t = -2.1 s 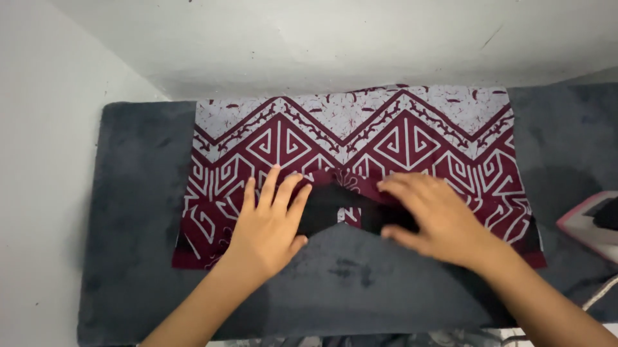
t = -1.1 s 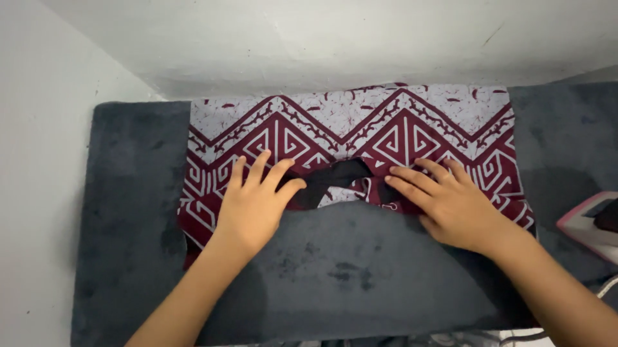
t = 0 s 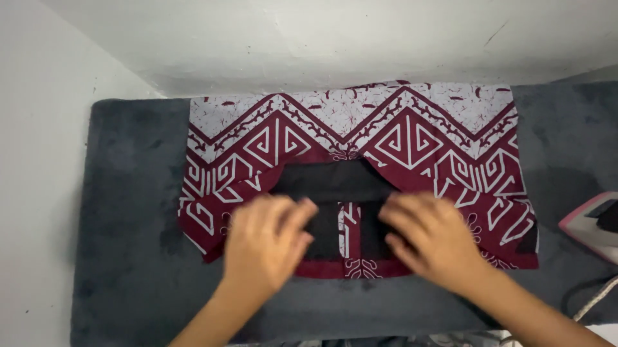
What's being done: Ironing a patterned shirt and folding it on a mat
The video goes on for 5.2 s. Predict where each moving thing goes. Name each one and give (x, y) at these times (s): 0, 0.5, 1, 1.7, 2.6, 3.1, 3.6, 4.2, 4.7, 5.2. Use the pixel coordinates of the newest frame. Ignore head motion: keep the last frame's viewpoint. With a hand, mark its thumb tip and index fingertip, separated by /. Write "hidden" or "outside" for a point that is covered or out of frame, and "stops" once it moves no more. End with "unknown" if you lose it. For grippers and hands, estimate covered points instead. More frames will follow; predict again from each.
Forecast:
white and pink iron: (600, 227) (600, 227) (600, 227) (600, 227) (600, 227) (600, 227) (600, 227) (600, 227) outside (578, 230)
left hand: (317, 252)/(315, 223) (181, 239)/(176, 208) (200, 243)/(184, 219) (212, 256)/(176, 213) (167, 264)/(182, 248) (343, 264)/(342, 224) (372, 314)/(378, 273) (441, 263)/(453, 226) (456, 297)/(470, 259) (380, 154)/(386, 120)
right hand: (387, 250)/(382, 226) (506, 236)/(497, 210) (532, 262)/(552, 233) (524, 270)/(528, 229) (531, 260)/(534, 247) (449, 251)/(439, 223) (407, 294)/(397, 250) (504, 274)/(522, 247) outside unknown

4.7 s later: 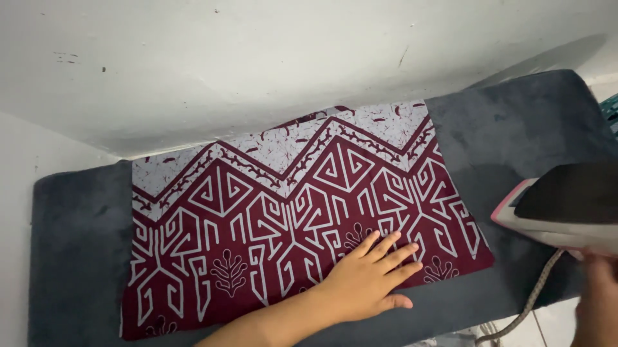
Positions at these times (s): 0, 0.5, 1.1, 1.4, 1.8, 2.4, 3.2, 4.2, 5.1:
white and pink iron: (570, 210) (497, 216) (381, 226) (398, 157) (397, 96) (370, 158) (328, 157) (344, 238) (417, 124)
left hand: (412, 305)/(419, 262) (313, 181)/(310, 149) (271, 159)/(267, 136) (282, 161)/(274, 137) (307, 175)/(300, 147) (276, 158)/(262, 133) (230, 161)/(235, 130) (234, 160)/(242, 135) (290, 180)/(293, 153)

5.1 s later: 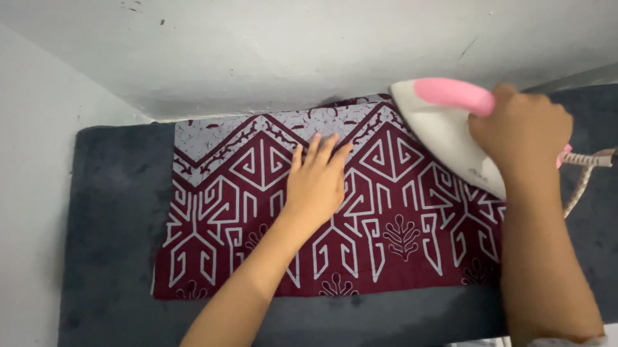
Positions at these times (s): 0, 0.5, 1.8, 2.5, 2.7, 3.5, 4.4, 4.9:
white and pink iron: (468, 133) (448, 228) (510, 141) (454, 152) (456, 127) (413, 167) (316, 151) (285, 131)
left hand: (336, 168)/(342, 143) (328, 161)/(331, 137) (359, 187)/(356, 151) (357, 182)/(339, 139) (356, 182)/(339, 138) (310, 150)/(297, 123) (218, 160)/(187, 124) (182, 156)/(184, 132)
right hand: (493, 111)/(505, 111) (466, 221)/(475, 216) (538, 116)/(548, 119) (476, 127)/(486, 137) (478, 100)/(489, 103) (427, 145)/(436, 149) (327, 130)/(329, 126) (296, 109)/(297, 104)

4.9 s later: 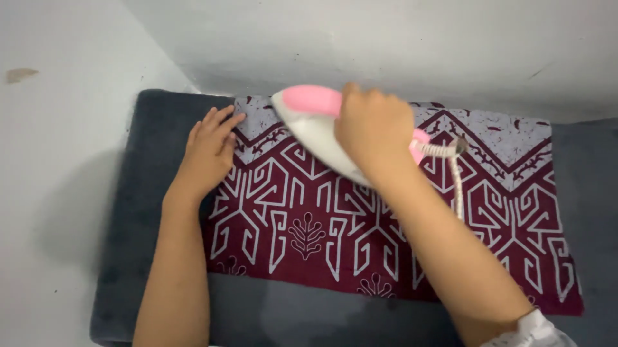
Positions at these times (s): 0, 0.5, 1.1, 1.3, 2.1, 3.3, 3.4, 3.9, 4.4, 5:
white and pink iron: (340, 133) (315, 124) (286, 191) (276, 230) (330, 121) (355, 237) (360, 219) (442, 134) (470, 146) (446, 242)
left hand: (236, 140)/(242, 118) (218, 136)/(225, 113) (207, 132)/(223, 129) (222, 150)/(233, 145) (218, 138)/(215, 117) (249, 164)/(243, 132) stops
right hand: (355, 113)/(358, 109) (326, 102)/(327, 98) (294, 172)/(296, 167) (287, 224)/(288, 222) (343, 98)/(344, 91) (369, 237)/(369, 232) (377, 207)/(378, 208) (461, 106)/(471, 109) (495, 124)/(503, 119) (457, 240)/(461, 224)

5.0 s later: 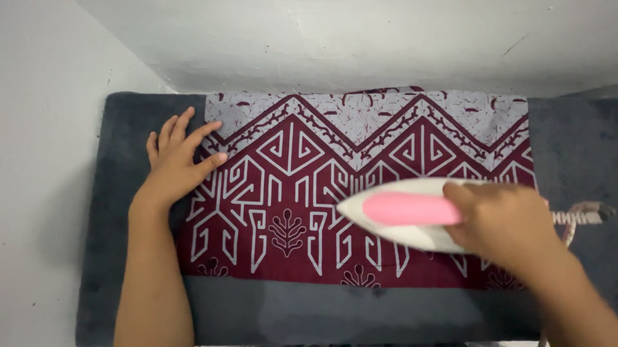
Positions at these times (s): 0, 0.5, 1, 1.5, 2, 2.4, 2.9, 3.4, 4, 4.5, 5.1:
white and pink iron: (436, 216) (453, 264) (512, 259) (498, 230) (524, 138) (520, 134) (503, 149) (493, 137) (459, 245) (475, 278) (507, 173)
left hand: (228, 159)/(218, 128) (227, 160)/(218, 130) (229, 160)/(217, 127) (363, 160)/(375, 121) (402, 132)/(394, 100) (397, 128)/(388, 97) (378, 120)/(366, 84) (373, 115)/(379, 92) (370, 118)/(382, 103) (373, 124)/(383, 103) (426, 166)/(427, 127)
right hand: (447, 212)/(451, 196) (471, 280)/(469, 266) (539, 254)/(558, 265) (525, 231)/(534, 224) (568, 116)/(571, 123) (564, 111)/(574, 113) (535, 122)/(546, 135) (526, 110)/(536, 111) (474, 245)/(486, 241) (453, 305)/(478, 267) (505, 145)/(545, 131)

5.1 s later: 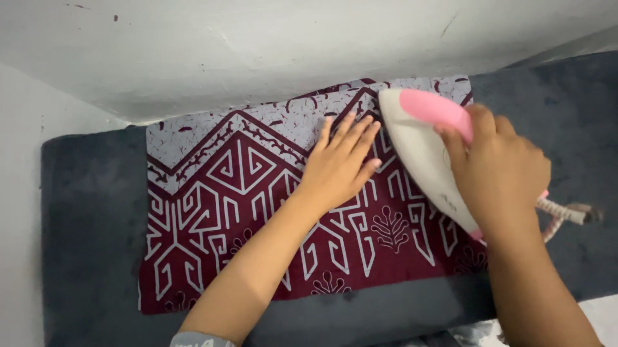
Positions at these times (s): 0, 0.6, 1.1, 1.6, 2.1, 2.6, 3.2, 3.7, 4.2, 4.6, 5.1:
white and pink iron: (446, 156) (433, 150) (437, 130) (451, 114) (460, 139) (451, 228) (482, 258) (506, 218) (484, 191) (459, 161) (443, 129)
left hand: (376, 160)/(371, 122) (365, 155)/(363, 121) (365, 155)/(361, 119) (366, 154)/(377, 130) (361, 153)/(363, 121) (353, 152)/(361, 121) (366, 155)/(372, 128) (372, 168)/(372, 133) (367, 158)/(367, 124) stops
right hand: (440, 130)/(472, 112) (428, 119)/(457, 114) (436, 92)/(465, 100) (452, 79)/(482, 78) (456, 104)/(494, 113) (446, 223)/(483, 221) (483, 260)/(515, 252) (514, 197)/(550, 197) (472, 177)/(514, 176) (451, 129)/(490, 139) (437, 94)/(474, 105)

